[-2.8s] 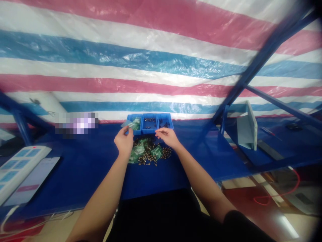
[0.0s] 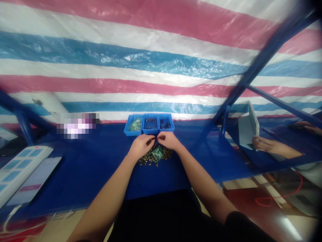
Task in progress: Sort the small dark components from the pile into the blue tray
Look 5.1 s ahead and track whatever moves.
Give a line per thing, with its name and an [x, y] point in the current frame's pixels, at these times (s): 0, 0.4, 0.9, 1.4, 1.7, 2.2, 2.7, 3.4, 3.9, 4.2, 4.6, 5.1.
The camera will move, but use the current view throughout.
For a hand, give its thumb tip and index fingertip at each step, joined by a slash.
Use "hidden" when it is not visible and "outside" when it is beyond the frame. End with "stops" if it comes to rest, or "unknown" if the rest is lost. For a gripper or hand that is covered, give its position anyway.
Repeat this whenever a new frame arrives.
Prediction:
right hand: [159, 140]/[158, 140] [155, 138]/[156, 137] [155, 138]/[155, 136] stops

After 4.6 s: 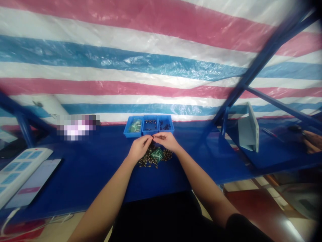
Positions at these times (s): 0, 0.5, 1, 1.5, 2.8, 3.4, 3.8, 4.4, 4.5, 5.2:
green plastic bag: [157, 155] [157, 155] [157, 155] [157, 155] [157, 155] [157, 155] [157, 155] [157, 155] [157, 155] [149, 149]
pile of small dark and brass components: [152, 157] [152, 157] [152, 157] [152, 157] [152, 157] [152, 157] [152, 157] [152, 157] [152, 157] [146, 151]
left hand: [152, 140]/[153, 140] [152, 140]/[153, 138] [152, 140]/[152, 137] [152, 140]/[153, 138] [152, 140]/[152, 138] [151, 140]/[152, 137] [150, 139]/[152, 137] [149, 139]/[150, 136] [147, 138]/[149, 136] [145, 137]/[146, 135]
right hand: [155, 140]/[153, 136] [155, 140]/[153, 136] [155, 140]/[154, 136] [155, 139]/[154, 135] [155, 140]/[153, 136] [155, 140]/[154, 138] [156, 139]/[155, 137] [160, 160]/[155, 139] [160, 166]/[159, 142] [145, 156]/[146, 142]

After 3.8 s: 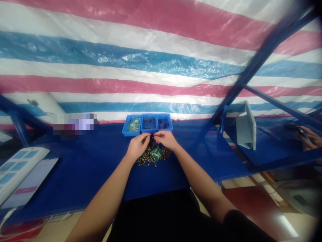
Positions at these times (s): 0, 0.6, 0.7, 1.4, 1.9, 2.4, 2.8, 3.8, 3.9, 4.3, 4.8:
green plastic bag: [156, 153] [156, 153] [156, 153] [147, 148] [142, 144] [157, 142] [153, 144] [158, 128] [157, 131] [154, 138] [152, 133]
pale green plastic bag: hidden hidden hidden [138, 158] [137, 150] [144, 150] [149, 150] [151, 146] stops
pile of small dark and brass components: [151, 155] [151, 155] [151, 155] [144, 149] [144, 146] [156, 147] [152, 145] [159, 145] stops
left hand: [149, 138]/[150, 136] [147, 137]/[149, 135] [146, 137]/[148, 135] [144, 136]/[145, 134] [144, 155]/[140, 138] [148, 160]/[146, 139] [153, 152]/[152, 139] [156, 136]/[156, 132] [154, 135]/[154, 135] [150, 135]/[149, 130] [150, 133]/[147, 134]
right hand: [154, 138]/[154, 136] [159, 159]/[154, 138] [158, 165]/[158, 141] [144, 155]/[144, 141] [150, 143]/[148, 137] [160, 156]/[166, 134] [156, 152]/[156, 137] [162, 127]/[159, 128] [160, 129]/[158, 131] [158, 134]/[156, 134] [156, 134]/[157, 131]

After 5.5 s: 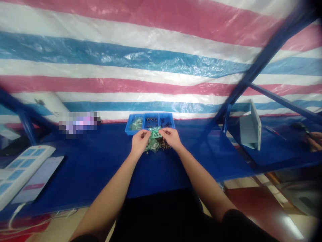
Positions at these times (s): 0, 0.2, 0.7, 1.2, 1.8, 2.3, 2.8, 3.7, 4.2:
left hand: [151, 132]/[150, 136] [151, 132]/[150, 136] [150, 131]/[150, 133] [151, 133]/[149, 133] [152, 133]/[149, 131] [152, 134]/[152, 134] [152, 134]/[151, 134] [151, 134]/[150, 130] [153, 135]/[149, 125]

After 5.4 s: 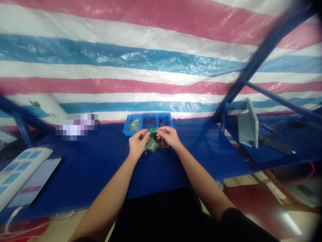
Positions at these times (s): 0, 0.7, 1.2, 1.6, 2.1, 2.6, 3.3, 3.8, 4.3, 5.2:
green plastic bag: [153, 131] [153, 132] [154, 131] [153, 132] [154, 133] [153, 133] [132, 125] [135, 125] stops
left hand: [149, 134]/[148, 132] [149, 135]/[149, 133] [149, 134]/[148, 131] [148, 134]/[149, 132] [150, 135]/[150, 133] [150, 135]/[147, 134] [130, 127]/[129, 124] [133, 128]/[134, 128] [152, 138]/[154, 135] [154, 138]/[155, 133]
right hand: [158, 131]/[158, 130] [157, 133]/[160, 131] [158, 132]/[159, 131] [160, 129]/[158, 130] [158, 133]/[158, 132] [157, 133]/[158, 131] [159, 132]/[158, 131] [160, 135]/[158, 135] [160, 138]/[159, 137] [159, 133]/[157, 133]

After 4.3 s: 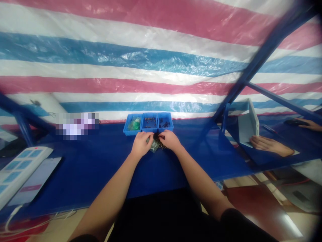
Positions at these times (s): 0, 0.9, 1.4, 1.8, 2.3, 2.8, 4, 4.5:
right hand: [160, 138]/[159, 137] [159, 133]/[157, 133] [155, 135]/[155, 132] [156, 135]/[155, 130] [154, 136]/[153, 135] stops

